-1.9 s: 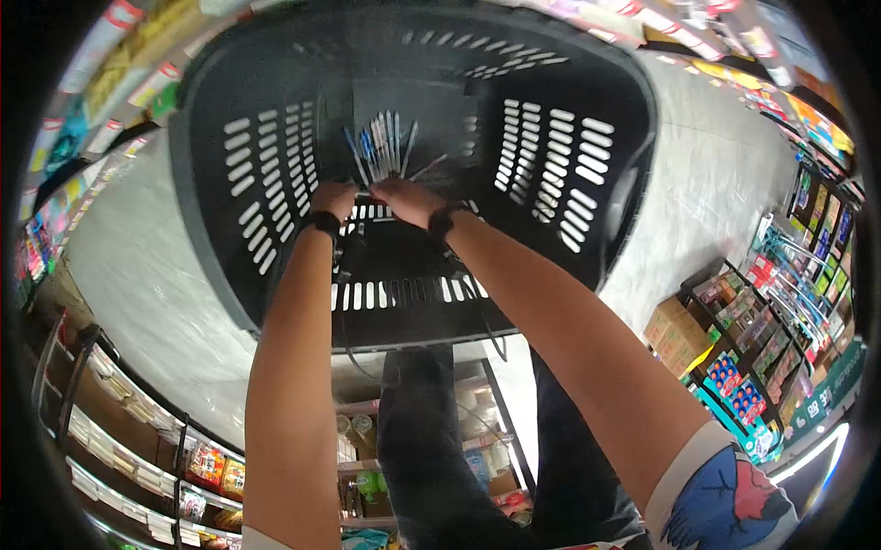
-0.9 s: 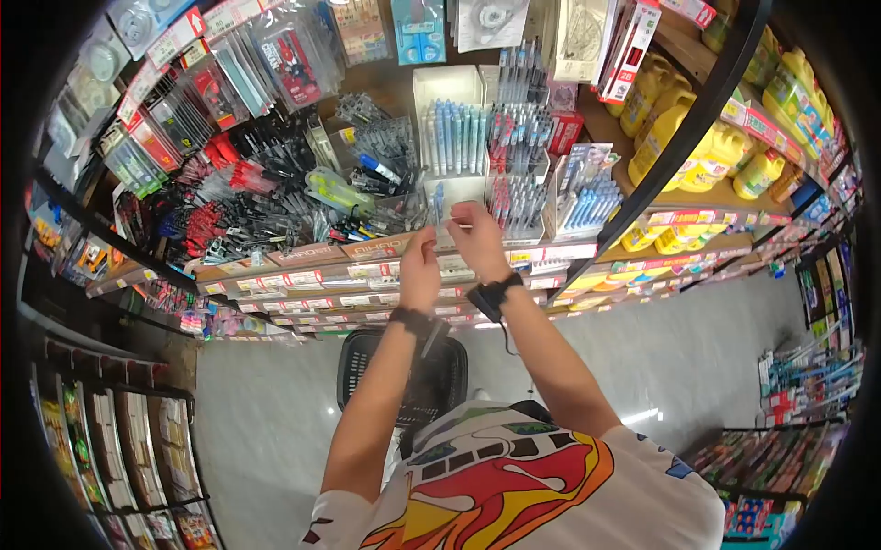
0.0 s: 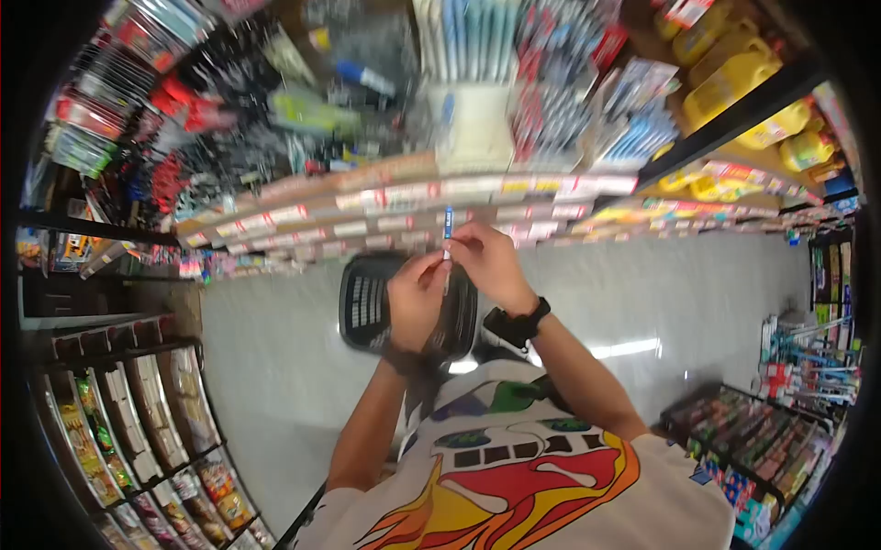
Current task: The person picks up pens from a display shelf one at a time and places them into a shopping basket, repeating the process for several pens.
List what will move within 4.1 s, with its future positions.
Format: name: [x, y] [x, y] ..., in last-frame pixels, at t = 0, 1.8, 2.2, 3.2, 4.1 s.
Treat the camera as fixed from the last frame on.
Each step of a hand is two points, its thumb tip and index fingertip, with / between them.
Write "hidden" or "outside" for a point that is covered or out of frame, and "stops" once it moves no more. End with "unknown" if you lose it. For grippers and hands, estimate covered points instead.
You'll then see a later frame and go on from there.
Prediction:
blue gel pen: [447, 242] [409, 293] stops
blue gel pen: hidden hidden hidden [444, 117] [437, 300]
left hand: [445, 267]/[441, 256] [411, 314]/[410, 316] [394, 324]/[399, 320] [448, 155]/[449, 149] [429, 320]/[428, 314]
right hand: [449, 247]/[454, 242] [422, 307]/[421, 305] [445, 304]/[445, 296] [451, 128]/[459, 117] [436, 300]/[440, 300]

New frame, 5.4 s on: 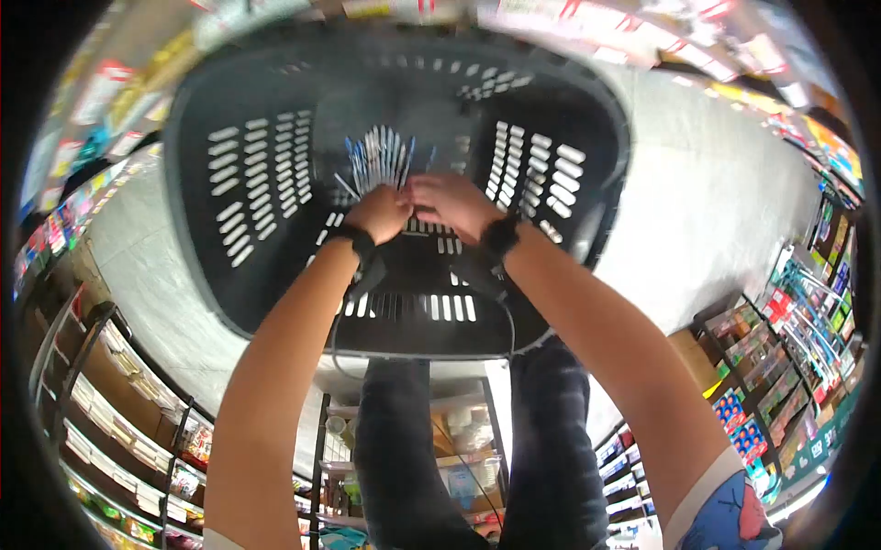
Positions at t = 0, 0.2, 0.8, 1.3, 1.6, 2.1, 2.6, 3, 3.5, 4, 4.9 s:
blue gel pen: hidden hidden hidden hidden hidden [689, 458] [419, 167] [426, 164] hidden hidden hidden
left hand: [409, 204]/[401, 212] [387, 270]/[386, 292] unknown
right hand: [417, 204]/[405, 192] [526, 303]/[504, 270] unknown

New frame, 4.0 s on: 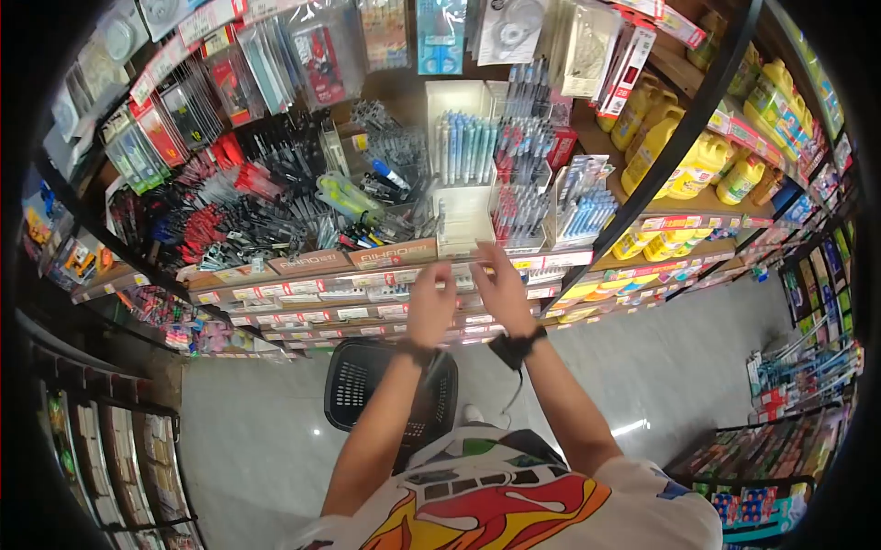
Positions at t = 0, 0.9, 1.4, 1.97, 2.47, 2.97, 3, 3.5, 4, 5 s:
blue gel pen: [440, 224] [466, 274] [422, 399] [412, 395] stops
left hand: [450, 278]/[447, 268] [456, 309]/[448, 296] [421, 415]/[424, 414] [406, 405]/[404, 406] [393, 403]/[388, 406] [347, 457]/[341, 460] [346, 459]/[340, 462] [400, 478]/[400, 480] [418, 400]/[415, 404] [538, 228]/[533, 216]
right hand: [473, 268]/[479, 250] [477, 262]/[482, 259] [422, 400]/[424, 401] [406, 408]/[408, 408] [403, 393]/[399, 397] [494, 433]/[496, 434] [503, 439]/[505, 441] [576, 453]/[580, 453] [562, 339]/[558, 338] [557, 202]/[560, 202]

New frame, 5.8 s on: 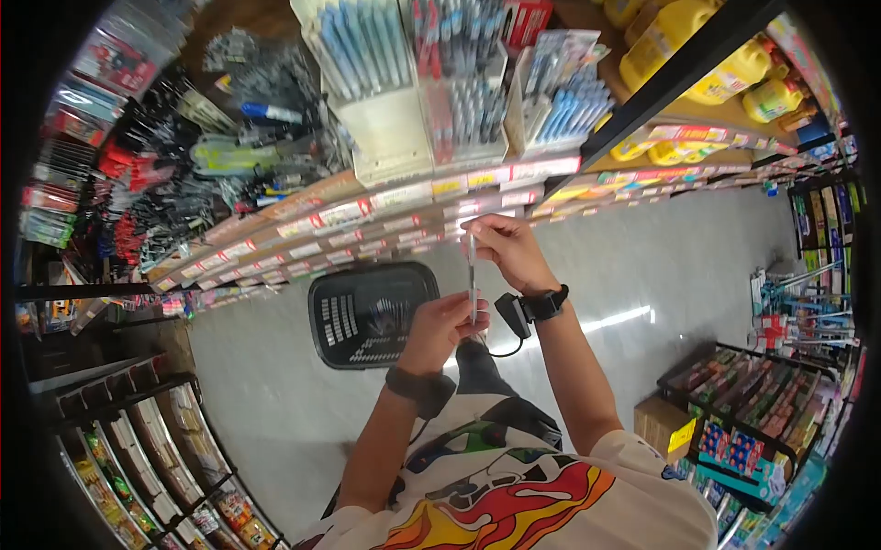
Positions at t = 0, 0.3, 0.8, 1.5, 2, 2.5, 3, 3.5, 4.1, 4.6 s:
clear gel pen: [472, 278] [408, 305] [381, 320] [367, 325] hidden hidden hidden hidden hidden hidden
left hand: [466, 302]/[478, 296] [404, 333]/[414, 329] [375, 326]/[380, 327] [371, 337]/[368, 337] [366, 317]/[366, 320] [355, 333]/[359, 331] [459, 112]/[463, 110] [481, 118]/[473, 106] [488, 123]/[492, 112] [460, 137]/[469, 115]
right hand: [472, 228]/[463, 229] [411, 277]/[400, 280] [374, 307]/[385, 307] [370, 327]/[372, 326] [368, 310]/[370, 308] [409, 314]/[410, 295] [519, 113]/[522, 103] [538, 75]/[547, 73] [527, 107]/[533, 96] [567, 90]/[574, 78]

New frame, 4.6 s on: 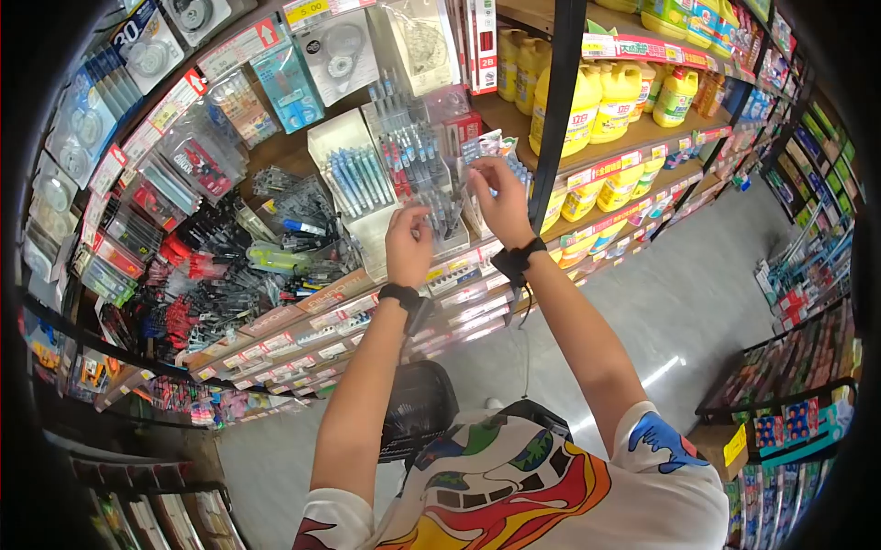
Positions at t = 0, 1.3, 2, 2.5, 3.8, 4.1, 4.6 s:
clear gel pen: [452, 197] [389, 421] hidden hidden hidden hidden hidden
clear gel pen: hidden hidden hidden hidden [412, 358] [400, 410] [386, 424]
left hand: [425, 225]/[427, 211] [401, 428]/[401, 431] [392, 429]/[396, 431] [404, 423]/[408, 424] [417, 372]/[414, 367] [401, 420]/[402, 419] [395, 431]/[393, 430]
right hand: [472, 176]/[475, 167] [394, 420]/[394, 421] [392, 421]/[396, 428] [422, 385]/[424, 375] [402, 341]/[408, 339] [397, 411]/[400, 408] [387, 424]/[389, 427]

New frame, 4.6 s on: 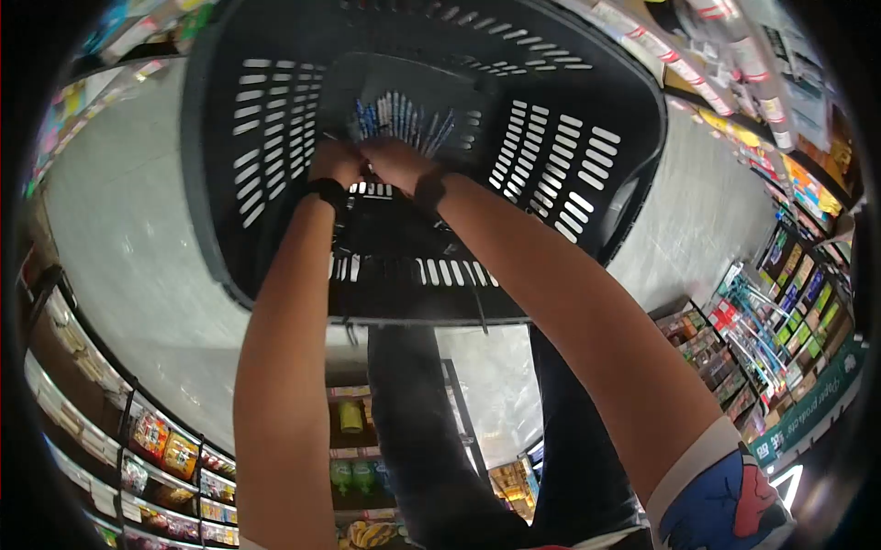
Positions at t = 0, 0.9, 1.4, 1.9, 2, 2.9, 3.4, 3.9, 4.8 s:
left hand: [358, 169]/[352, 161] [459, 191]/[461, 182] [684, 501]/[657, 486] unknown
right hand: [356, 158]/[354, 161] [692, 184]/[606, 201] [790, 411]/[788, 407] unknown

